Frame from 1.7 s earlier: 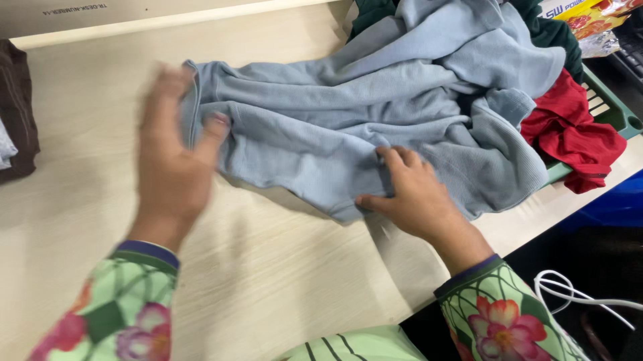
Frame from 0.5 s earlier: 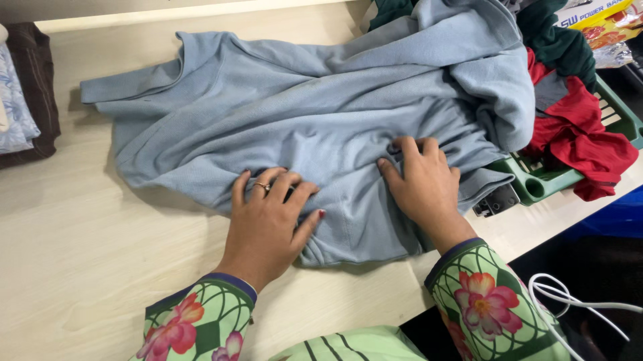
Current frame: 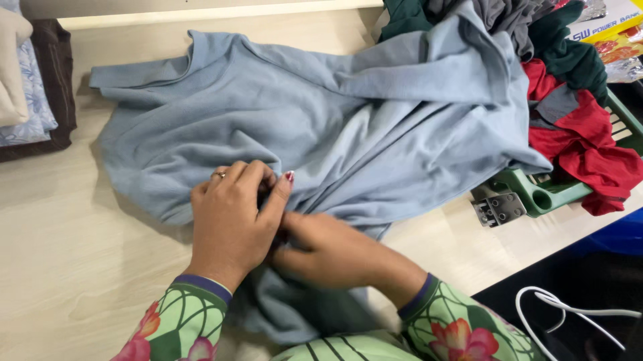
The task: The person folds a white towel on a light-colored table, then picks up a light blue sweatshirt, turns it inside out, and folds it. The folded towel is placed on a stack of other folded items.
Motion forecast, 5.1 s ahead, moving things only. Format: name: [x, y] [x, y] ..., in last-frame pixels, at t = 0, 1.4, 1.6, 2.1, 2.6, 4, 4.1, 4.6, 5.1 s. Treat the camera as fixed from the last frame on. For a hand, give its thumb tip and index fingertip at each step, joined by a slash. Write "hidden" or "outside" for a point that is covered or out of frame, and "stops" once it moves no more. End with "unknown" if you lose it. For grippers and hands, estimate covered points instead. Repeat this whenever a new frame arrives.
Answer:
light blue sweatshirt with orange lettering: [311, 150] [251, 203] [263, 183] [269, 176] [271, 175] [281, 169] [290, 167] [290, 191] [317, 131]
left hand: [285, 184]/[270, 191] [152, 193]/[72, 172] [143, 168]/[79, 142] [54, 119]/[11, 87] [155, 170]/[128, 151] [269, 180]/[280, 173] [259, 172]/[275, 175] [276, 195]/[277, 182] [114, 96]/[135, 95]
right hand: [276, 259]/[272, 235] [321, 173]/[317, 171] [367, 137]/[364, 138] [412, 111]/[414, 109] [375, 117]/[384, 105] [272, 204]/[267, 175] [292, 194]/[284, 170] [354, 171]/[345, 162] [376, 156]/[362, 146]

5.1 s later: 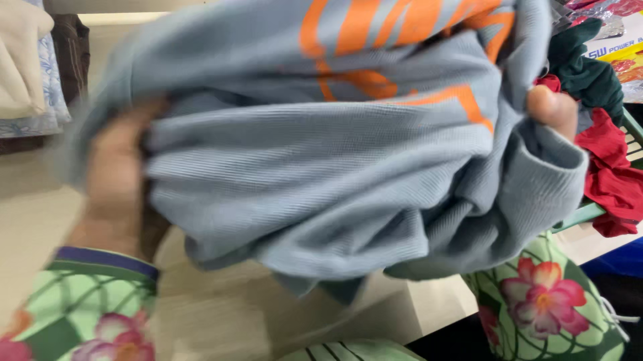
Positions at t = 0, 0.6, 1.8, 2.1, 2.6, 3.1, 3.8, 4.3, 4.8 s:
light blue sweatshirt with orange lettering: [332, 140] [288, 137] [274, 143] [272, 147] [283, 152] [278, 149] [276, 153] [281, 171] [276, 194]
left hand: [143, 100]/[160, 99] [297, 239]/[292, 191] [306, 227]/[296, 178] [314, 203]/[314, 189] [368, 212]/[361, 192] [372, 219]/[358, 177] [332, 217]/[311, 218] [311, 272]/[295, 279] [262, 205]/[241, 162]
right hand: [388, 166]/[374, 156] [406, 130]/[437, 104] [368, 215]/[369, 152] [381, 201]/[371, 172] [388, 177]/[380, 158] [367, 205]/[361, 186] [399, 158]/[403, 175] [366, 217]/[361, 211] [371, 211]/[379, 193]

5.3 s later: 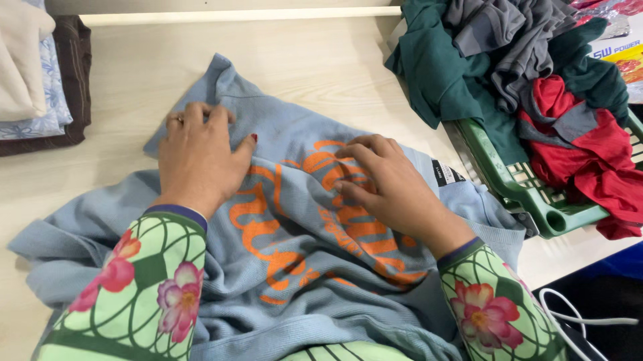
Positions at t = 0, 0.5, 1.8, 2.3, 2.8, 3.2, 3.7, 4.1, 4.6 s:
light blue sweatshirt with orange lettering: [276, 236] [280, 246] [302, 208] [291, 213] [300, 211] [307, 213] [305, 211] [304, 221] [302, 223]
left hand: [257, 132]/[231, 113] [281, 180]/[241, 186] [231, 109]/[214, 76] [352, 280]/[344, 261] [248, 158]/[229, 141] [276, 239]/[267, 210] [306, 134]/[311, 126] [355, 106]/[341, 71] [360, 111]/[397, 131]
right hand: [337, 188]/[339, 158] [346, 207]/[360, 216] [425, 82]/[433, 89] [292, 195]/[290, 181] [331, 138]/[342, 102] [331, 134]/[336, 115] [338, 134]/[341, 113] [327, 150]/[314, 141] [342, 151]/[332, 158]

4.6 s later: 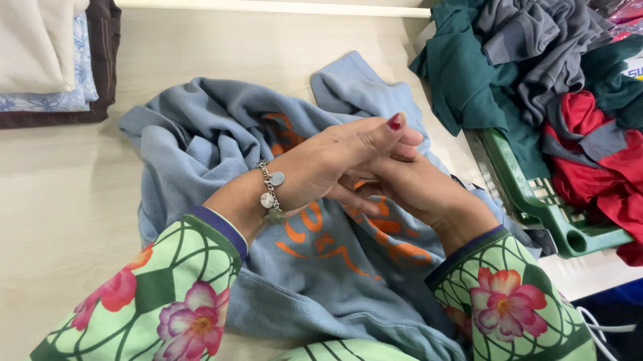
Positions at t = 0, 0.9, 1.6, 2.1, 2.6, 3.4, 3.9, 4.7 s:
light blue sweatshirt with orange lettering: [316, 226] [323, 205] [317, 204] [325, 178] [321, 140] [309, 125] [310, 121] [320, 108]
left hand: [386, 116]/[417, 140] [264, 115]/[259, 93] [342, 164]/[346, 104] [287, 80]/[279, 58] unknown
right hand: [360, 157]/[350, 163] [416, 118]/[434, 107] [373, 131]/[385, 120] [433, 96]/[450, 95] [515, 63]/[523, 44] [359, 150]/[371, 124] [368, 142]/[378, 128] [360, 156]/[361, 139]

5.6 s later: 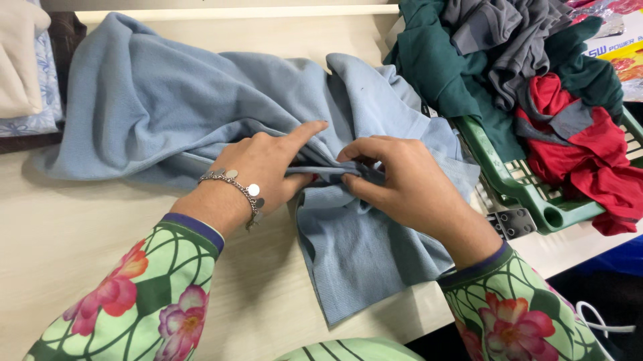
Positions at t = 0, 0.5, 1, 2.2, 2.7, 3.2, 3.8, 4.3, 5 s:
light blue sweatshirt with orange lettering: [291, 115] [304, 130] [303, 135] [307, 137] [314, 127] [320, 128] [326, 128] [313, 170] [289, 101]
left hand: [312, 176]/[314, 128] [316, 172]/[290, 116] [259, 143]/[255, 111] [254, 163]/[262, 163] [262, 129]/[240, 119] [233, 118]/[215, 115] [205, 90]/[185, 95] [216, 180]/[206, 165] [210, 170]/[216, 157]
right hand: [347, 182]/[342, 158] [373, 171]/[369, 150] [383, 169]/[380, 148] [418, 136]/[414, 126] [408, 139]/[417, 126] [420, 123]/[426, 99] [446, 89]/[456, 66] [392, 179]/[398, 167] [411, 145]/[411, 128]

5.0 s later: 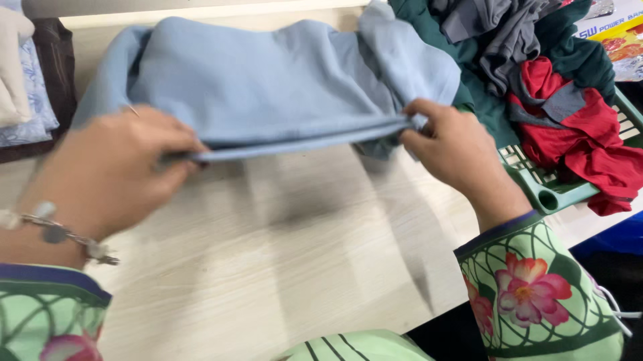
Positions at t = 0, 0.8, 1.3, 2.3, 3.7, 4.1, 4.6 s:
light blue sweatshirt with orange lettering: [281, 90] [277, 102] [268, 98] [279, 88] [315, 88] [322, 94] [323, 87]
left hand: [202, 161]/[208, 149] [246, 190]/[239, 187] [252, 181]/[246, 173] [135, 124]/[108, 112] [183, 106]/[169, 91] [175, 78]/[141, 73] [184, 64]/[186, 58]
right hand: [405, 134]/[406, 117] [396, 171]/[411, 137] [266, 187]/[264, 156] [320, 110]/[325, 95] [232, 122]/[221, 74] [198, 139]/[195, 121] [211, 113]/[199, 95]

